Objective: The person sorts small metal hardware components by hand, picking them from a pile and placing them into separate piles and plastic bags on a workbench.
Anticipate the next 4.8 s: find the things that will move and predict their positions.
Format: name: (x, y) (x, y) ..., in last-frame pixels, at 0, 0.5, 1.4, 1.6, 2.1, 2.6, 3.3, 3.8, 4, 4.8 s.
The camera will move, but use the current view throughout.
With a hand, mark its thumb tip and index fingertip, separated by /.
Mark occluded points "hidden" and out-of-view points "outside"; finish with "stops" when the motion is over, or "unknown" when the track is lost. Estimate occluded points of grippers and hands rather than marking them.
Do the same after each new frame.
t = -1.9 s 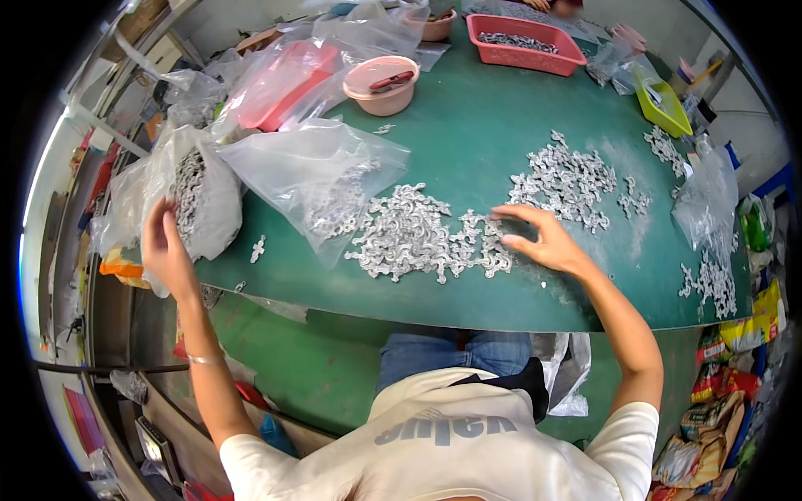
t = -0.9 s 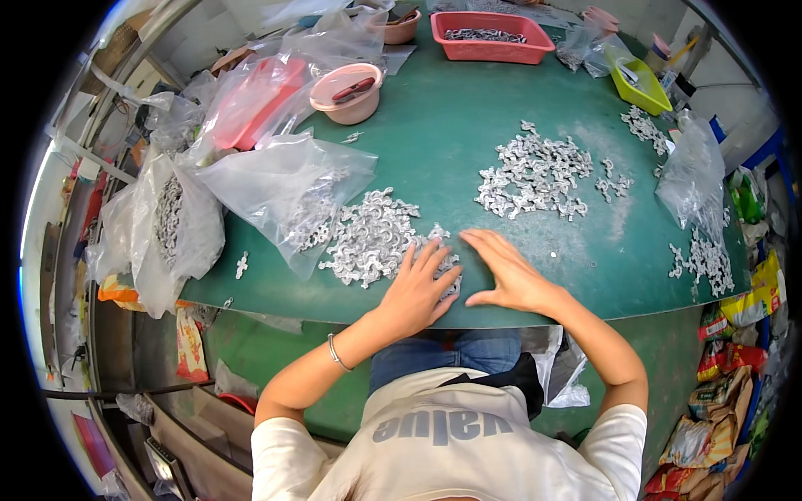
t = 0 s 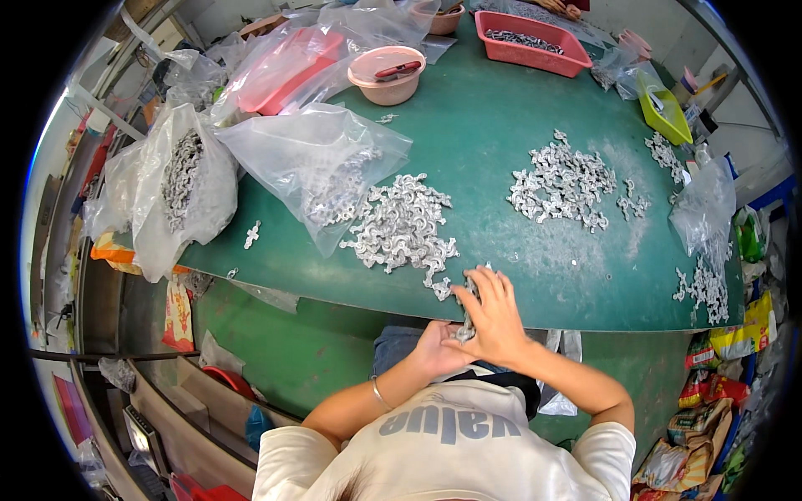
first handful of small metal parts: (466, 326) (464, 350) (449, 347) (450, 355) (418, 368) (296, 331) hidden hidden hidden hidden
large bunch of small metal parts: (401, 224) (401, 224) (401, 224) (401, 224) (401, 224) (401, 224) (401, 224) (404, 232) (412, 231) (416, 249)
left hand: (455, 312)/(481, 313) (456, 323)/(475, 321) (455, 315)/(483, 322) (453, 321)/(483, 329) (414, 335)/(436, 330) (278, 323)/(283, 305) (175, 176)/(178, 171) (420, 275)/(384, 219) (434, 278)/(396, 210) (413, 281)/(410, 213)
right hand: (452, 340)/(458, 290) (457, 357)/(454, 332) (442, 363)/(446, 341) (442, 369)/(440, 347) (413, 400)/(395, 364) (380, 359)/(368, 342) (431, 316)/(427, 302) (403, 227)/(397, 188) (415, 254)/(414, 205) (439, 293)/(419, 210)

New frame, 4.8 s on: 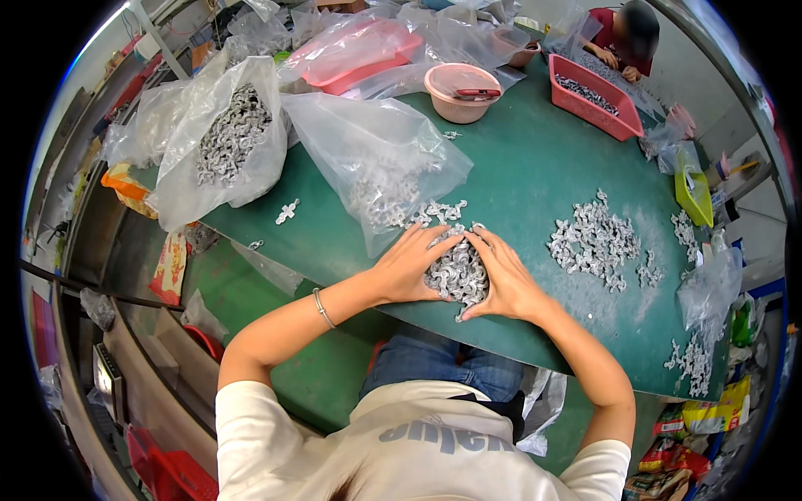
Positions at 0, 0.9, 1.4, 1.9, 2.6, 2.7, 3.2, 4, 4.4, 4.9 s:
large bunch of small metal parts: (457, 271) (472, 273) (479, 262) (471, 228) (475, 203) (473, 202) (255, 113) (250, 132) hidden hidden
left hand: (444, 299)/(461, 235) (443, 289)/(476, 243) (450, 281)/(476, 242) (467, 245)/(473, 207) (480, 207)/(481, 185) (478, 205)/(481, 186) (249, 98)/(257, 86) (264, 140)/(244, 119) (267, 136)/(248, 118) (258, 125)/(255, 112)
right hand: (466, 317)/(470, 234) (470, 299)/(486, 247) (477, 275)/(492, 246) (499, 236)/(516, 224) (518, 204)/(519, 207) (517, 204)/(519, 207) (508, 213)/(515, 214) (511, 216)/(517, 216) (514, 218)/(520, 217) (509, 225)/(517, 222)

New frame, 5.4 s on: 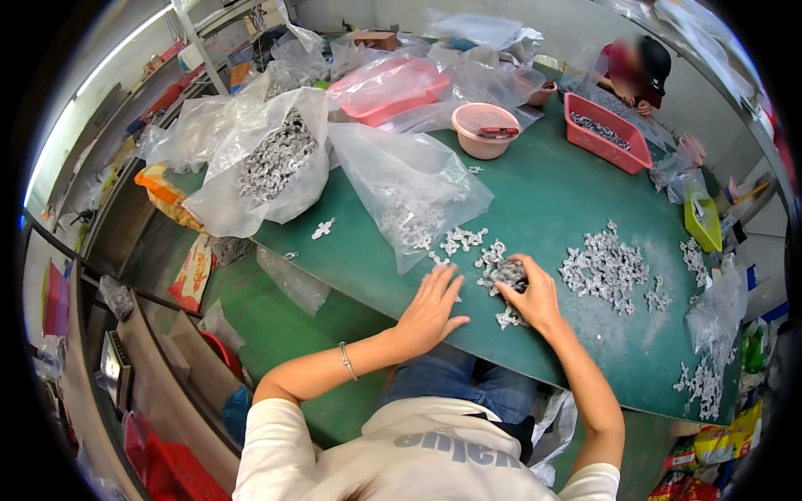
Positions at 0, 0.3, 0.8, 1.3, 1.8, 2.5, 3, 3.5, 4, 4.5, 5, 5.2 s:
handful of small metal parts: (509, 276) (497, 284) (489, 283) (498, 294) (488, 297) (485, 309) (484, 307) (499, 317) (502, 313) stops
left hand: (463, 318)/(459, 278) (473, 274)/(463, 238) (473, 289)/(481, 261) (472, 304)/(482, 265) (475, 345)/(482, 277) (493, 288)/(498, 262) (455, 355)/(490, 291) (489, 349)/(511, 287) (493, 327)/(515, 275) (488, 323)/(515, 281) (487, 319)/(511, 288) (488, 318)/(510, 288)
right hand: (498, 285)/(512, 260) (496, 306)/(497, 267) (495, 307)/(497, 261) (507, 348)/(515, 267) (482, 342)/(497, 274) (485, 355)/(509, 282) (478, 341)/(510, 281) (493, 318)/(517, 283) (481, 332)/(516, 280) (499, 338)/(516, 292) (511, 328)/(516, 293) (512, 323)/(513, 294)

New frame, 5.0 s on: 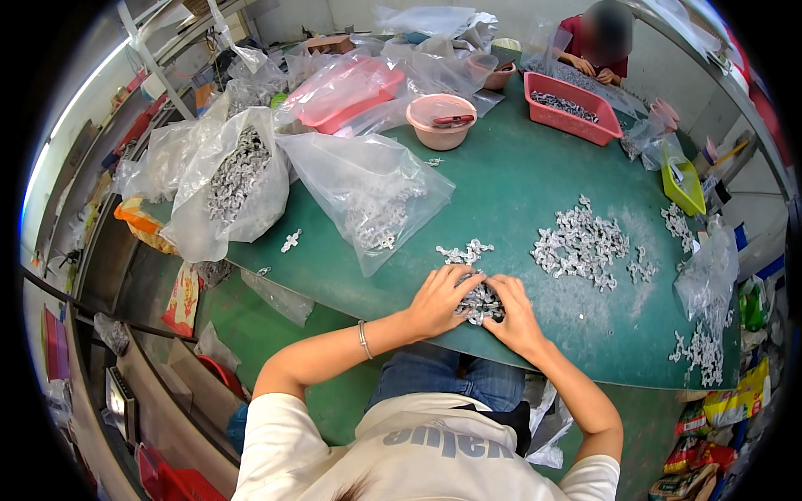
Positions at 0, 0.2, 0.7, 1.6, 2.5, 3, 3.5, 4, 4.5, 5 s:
handful of small metal parts: (479, 301) (477, 300) (483, 288) (470, 268) (461, 275) (448, 279) (362, 316) (236, 177) hidden hidden
left hand: (464, 311)/(484, 277) (465, 309)/(482, 277) (468, 292)/(470, 271) (460, 244)/(473, 246) (459, 245)/(474, 244) (446, 255)/(463, 256) (334, 294)/(363, 282) (212, 164)/(226, 161) (235, 147)/(237, 143) (246, 164)/(244, 155)
right hand: (489, 318)/(489, 282) (490, 312)/(487, 283) (502, 282)/(505, 271) (483, 239)/(482, 228) (455, 286)/(457, 250) (449, 287)/(450, 250) (486, 299)/(486, 273) (482, 318)/(483, 285) (482, 314)/(483, 287) (495, 295)/(495, 283)

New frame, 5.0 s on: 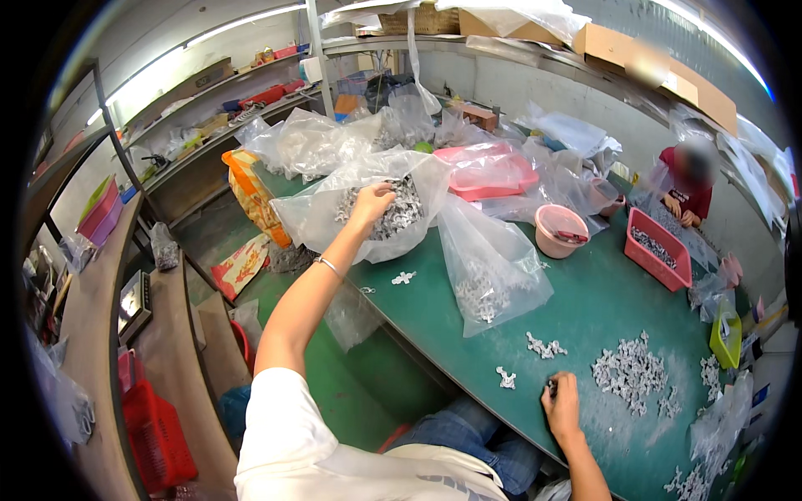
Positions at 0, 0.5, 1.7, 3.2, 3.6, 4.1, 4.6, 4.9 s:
left hand: (390, 195)/(389, 186) (506, 386)/(521, 366) (532, 351)/(547, 360) (384, 169)/(385, 177) (364, 146)/(371, 161) (259, 110)/(253, 125) (402, 66)/(376, 76) (509, 85)/(480, 85)
right hand: (547, 390)/(552, 380) (555, 381)/(555, 371) (538, 356)/(545, 350) (531, 391)/(533, 386) (527, 383)/(529, 379) (515, 387)/(515, 382) (513, 411)/(514, 407) (505, 433)/(505, 429)

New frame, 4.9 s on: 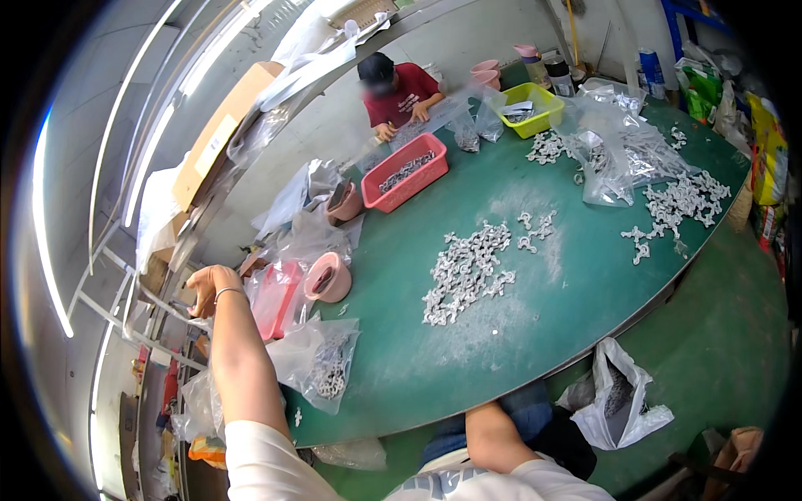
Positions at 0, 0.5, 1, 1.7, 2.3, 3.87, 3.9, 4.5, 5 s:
spread pile of small metal parts: (467, 271) (467, 271) (467, 271) (467, 271) (473, 280) (500, 266) (492, 270) stops
left hand: (191, 281)/(187, 299) (253, 226)/(240, 241) (320, 178)/(298, 187) (537, 212)/(551, 191) (514, 262)/(522, 237) (457, 259)/(448, 234) (459, 264)/(448, 241) (436, 307)/(429, 294) (421, 326)/(413, 306)
right hand: (465, 413)/(467, 408) (478, 425)/(480, 421) (480, 415)/(478, 412) (474, 425)/(469, 416) (475, 420)/(471, 412) (591, 334)/(584, 327) (605, 339)/(600, 332) (514, 241)/(524, 235) (436, 301)/(439, 312)

